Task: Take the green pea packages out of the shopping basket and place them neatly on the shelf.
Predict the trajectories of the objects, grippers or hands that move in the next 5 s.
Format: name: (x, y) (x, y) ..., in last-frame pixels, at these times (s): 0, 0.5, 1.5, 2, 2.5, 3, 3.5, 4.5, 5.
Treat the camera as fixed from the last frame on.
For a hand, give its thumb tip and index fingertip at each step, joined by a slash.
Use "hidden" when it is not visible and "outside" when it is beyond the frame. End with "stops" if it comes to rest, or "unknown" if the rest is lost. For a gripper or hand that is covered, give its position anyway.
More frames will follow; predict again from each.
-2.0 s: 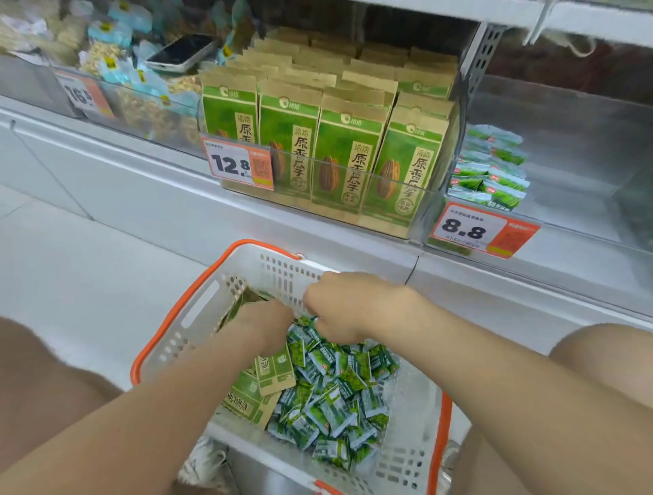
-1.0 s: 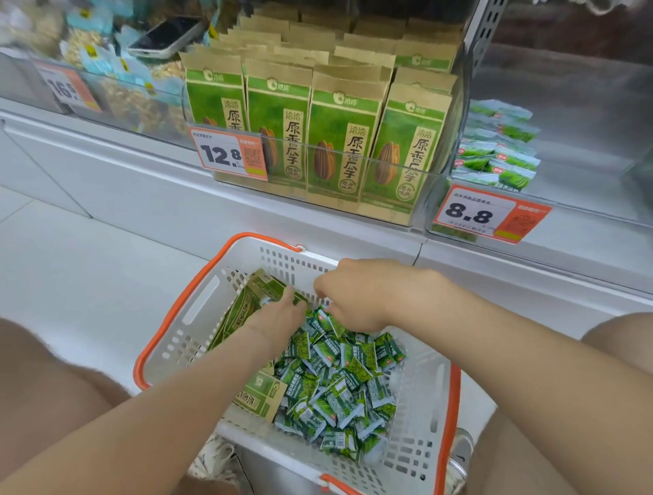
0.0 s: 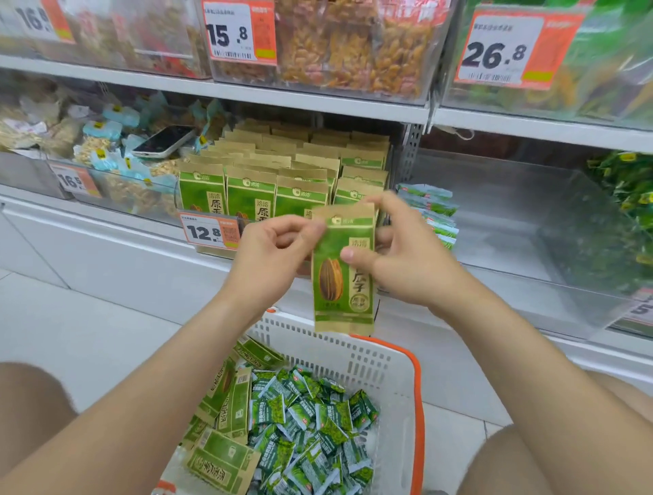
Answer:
green and tan sunflower seed package: (344, 268) (352, 218) (347, 228) (345, 232) (345, 232) (345, 232) (345, 232) (345, 232) hidden
green and tan sunflower seed package: (218, 386) hidden hidden hidden (209, 393) (218, 386) (288, 357) (388, 174) (352, 224)
left hand: (316, 221)/(326, 235) (312, 236)/(315, 233) (312, 236)/(316, 230) (253, 331)/(252, 334) (213, 387)/(214, 355) (216, 382)/(221, 377) (287, 341)/(281, 329) (296, 213)/(304, 211) (303, 238)/(316, 227)
right hand: (343, 254)/(356, 214) (356, 203)/(359, 173) (353, 220)/(355, 171) (307, 343)/(310, 345) (293, 352)/(290, 356) (291, 350)/(289, 355) (305, 350)/(307, 323) (390, 168)/(412, 156) (366, 184)/(367, 178)

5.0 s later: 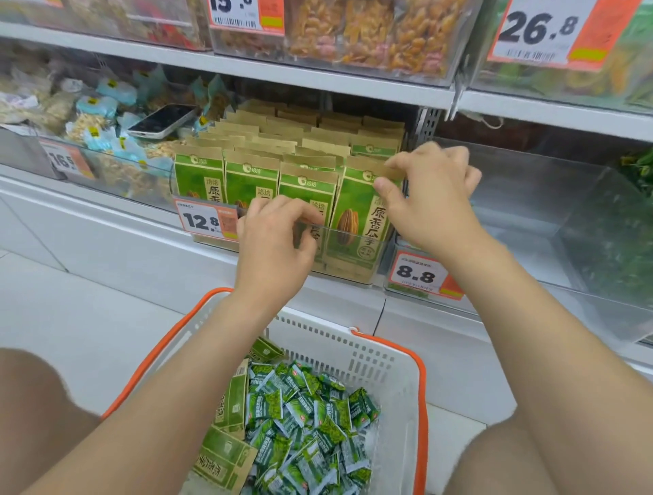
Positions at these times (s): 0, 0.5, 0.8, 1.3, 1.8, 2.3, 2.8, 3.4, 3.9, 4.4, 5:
green and tan sunflower seed package: (221, 459) (221, 459) (221, 459) (228, 468) (291, 380) (322, 335) (369, 200) (363, 205) (369, 195) (367, 202) (357, 225)
left hand: (306, 233)/(321, 221) (296, 262)/(294, 261) (252, 385)/(248, 394) (228, 457)/(238, 439) (295, 332)/(305, 342) (319, 293)/(333, 315) (307, 213)/(315, 244) (300, 220)/(312, 184) (327, 175)/(341, 171) (344, 175)/(361, 171) (349, 170)/(354, 176)
right hand: (378, 176)/(380, 169) (315, 252)/(312, 252) (296, 370)/(301, 375) (286, 389)/(287, 395) (341, 347)/(303, 334) (334, 306)/(341, 302) (376, 186)/(393, 158) (358, 183)/(368, 153) (354, 211)/(382, 148) (367, 203)/(383, 177) (352, 224)/(373, 211)

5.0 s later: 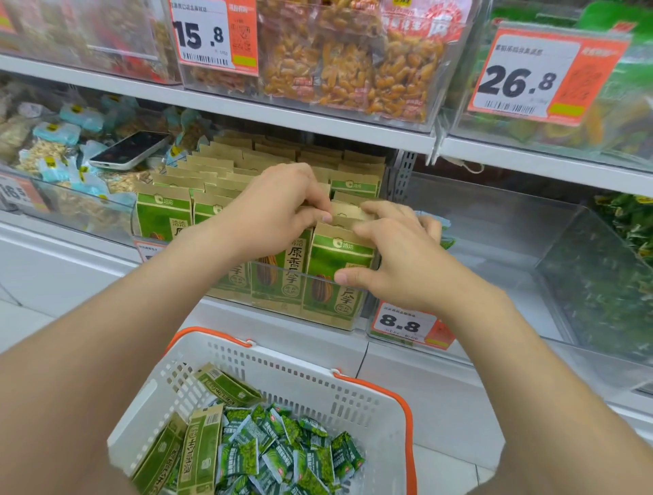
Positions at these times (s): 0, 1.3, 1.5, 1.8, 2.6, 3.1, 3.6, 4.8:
green and tan sunflower seed package: (200, 450) (200, 450) (200, 450) (200, 450) (200, 450) (189, 434) (214, 417) (330, 136)
left hand: (329, 213)/(334, 219) (340, 271)/(328, 230) (333, 234)/(325, 228) (310, 243)/(301, 237) (172, 494)/(200, 467) (204, 479)/(202, 439) (199, 400)/(214, 391) (265, 227)/(264, 214)
right hand: (332, 271)/(354, 257) (357, 191)/(344, 201) (347, 214)/(352, 206) (349, 218)/(352, 217) (257, 440)/(256, 449) (243, 441)/(245, 447) (287, 393)/(272, 396) (339, 152)/(380, 131)

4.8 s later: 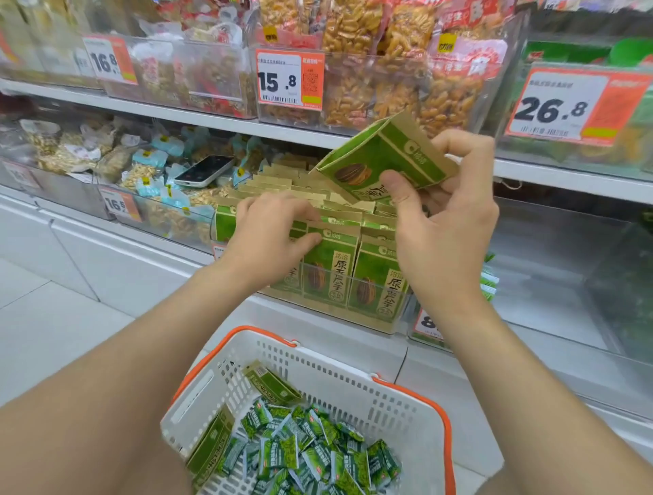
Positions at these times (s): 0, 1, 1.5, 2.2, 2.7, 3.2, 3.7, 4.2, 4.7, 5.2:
green and tan sunflower seed package: (386, 159) (341, 203) (332, 215) hidden hidden hidden hidden hidden hidden hidden
green and tan sunflower seed package: (209, 449) (209, 449) (209, 449) (209, 449) (215, 435) (245, 414) (309, 373) (310, 338) (341, 171) (297, 155)
left hand: (322, 234)/(321, 223) (317, 223)/(317, 223) (320, 220)/(328, 213) (240, 399)/(245, 387) (185, 467)/(194, 459) (238, 411)/(234, 422) (316, 361)/(302, 368) (289, 288)/(300, 285) (263, 217)/(275, 195) (260, 220)/(265, 223)
right hand: (393, 172)/(428, 155) (372, 185)/(349, 185) (338, 222)/(333, 224) (313, 392)/(299, 400) (290, 391)/(276, 401) (292, 395)/(294, 405) (294, 335)/(310, 341) (303, 325)/(305, 297) (352, 178)/(385, 168) (314, 153)/(321, 128)

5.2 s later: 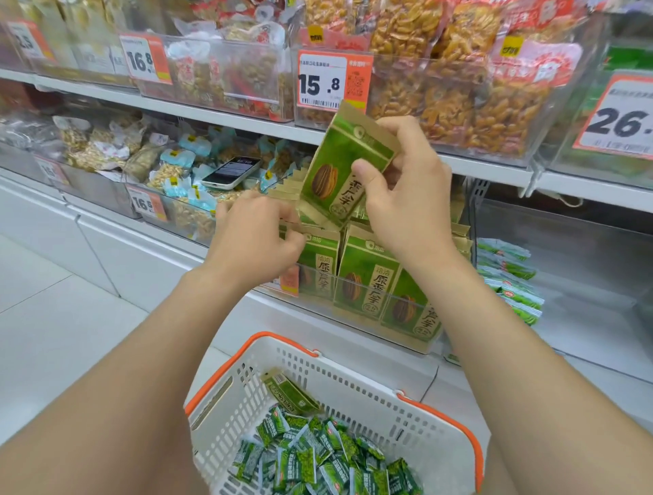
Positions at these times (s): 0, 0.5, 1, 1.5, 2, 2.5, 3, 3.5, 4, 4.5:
green and tan sunflower seed package: (346, 165) (311, 202) (305, 214) hidden hidden hidden hidden hidden hidden hidden
green and tan sunflower seed package: (290, 394) (290, 394) (290, 394) (290, 394) (290, 394) (298, 413) (333, 412) (378, 370) (387, 318) (333, 169)
left hand: (294, 230)/(298, 232) (289, 214)/(296, 217) (293, 221)/(298, 197) (318, 334)/(311, 336) (275, 411)/(278, 399) (283, 399)/(288, 397) (320, 371)/(324, 361) (359, 337)/(377, 343) (378, 290)/(374, 281) (240, 212)/(256, 192)
right hand: (359, 163)/(369, 136) (334, 197)/(307, 180) (327, 219)/(314, 223) (335, 343)/(335, 349) (346, 433)/(342, 438) (338, 406)/(338, 413) (386, 438)/(336, 402) (387, 335)/(421, 355) (398, 264)/(397, 288) (334, 153)/(345, 150)

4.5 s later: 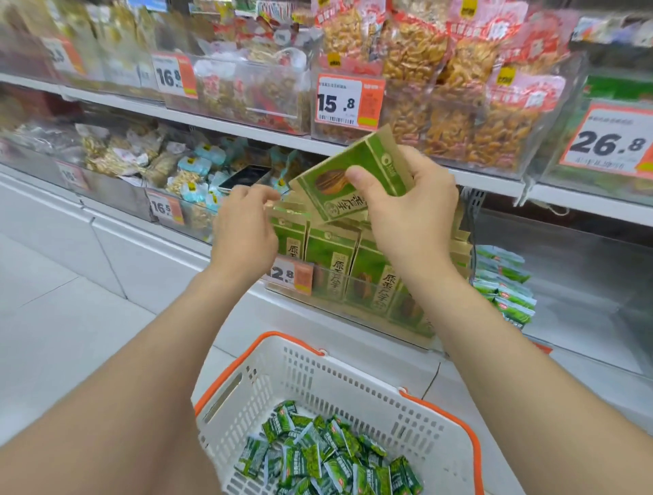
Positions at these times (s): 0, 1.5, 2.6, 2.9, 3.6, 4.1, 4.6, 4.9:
left hand: (262, 215)/(277, 197) (344, 217)/(300, 177) (344, 210)/(337, 201) (339, 211)/(334, 198) (342, 280)/(344, 264) (347, 247)/(349, 249) (359, 262)/(347, 257) (410, 315)/(405, 315)
right hand: (355, 164)/(364, 161) (377, 230)/(409, 218) (385, 222)/(387, 217) (358, 230)/(369, 219) (396, 305)/(403, 300) (402, 273)/(407, 265) (406, 278)/(397, 271) (444, 324)/(452, 331)

